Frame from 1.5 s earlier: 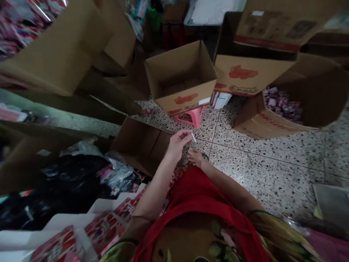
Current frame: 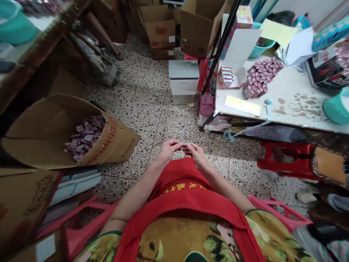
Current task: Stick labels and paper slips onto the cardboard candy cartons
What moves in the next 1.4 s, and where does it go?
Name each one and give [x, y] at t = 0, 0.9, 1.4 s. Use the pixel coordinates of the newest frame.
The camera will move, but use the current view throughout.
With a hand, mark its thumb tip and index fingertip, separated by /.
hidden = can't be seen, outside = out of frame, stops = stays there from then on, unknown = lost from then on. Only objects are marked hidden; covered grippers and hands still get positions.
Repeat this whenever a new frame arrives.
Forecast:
small white label: [184, 146] [170, 148] [173, 147]
left hand: [184, 144]/[181, 146] [171, 146]/[170, 147] [172, 147]/[170, 149]
right hand: [186, 144]/[184, 146] [171, 148]/[170, 149] [173, 148]/[173, 152]

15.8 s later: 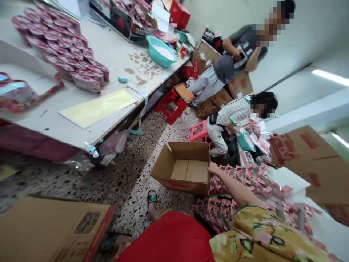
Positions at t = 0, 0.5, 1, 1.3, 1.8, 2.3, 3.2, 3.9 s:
small white label: hidden hidden [195, 179] [172, 182] hidden hidden hidden hidden
brown candy carton with red stripe: hidden [177, 189] [172, 184] [168, 202] outside hidden hidden hidden

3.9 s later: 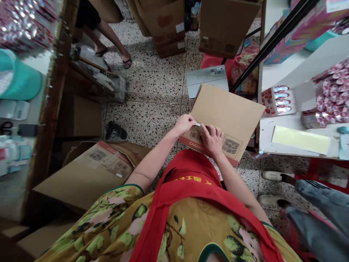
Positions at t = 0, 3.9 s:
brown candy carton with red stripe: [225, 124] [196, 137]
left hand: [194, 123]/[195, 125] [192, 127]/[185, 108]
right hand: [202, 135]/[201, 125] [275, 175]/[271, 174]

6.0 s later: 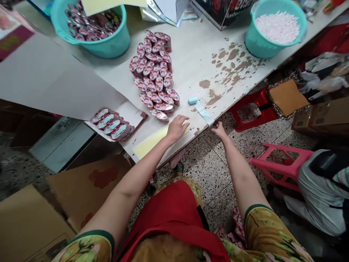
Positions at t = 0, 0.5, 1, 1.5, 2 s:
light blue sticker strip: [206, 116] [207, 132] [181, 146] [161, 166] hidden
left hand: [188, 123]/[190, 120] [209, 167]/[207, 151] [180, 137]/[184, 135] [162, 175]/[160, 171] [85, 188]/[99, 180]
right hand: [210, 129]/[213, 122] [207, 135]/[206, 134] [184, 174]/[181, 167] [157, 184]/[158, 176] unknown

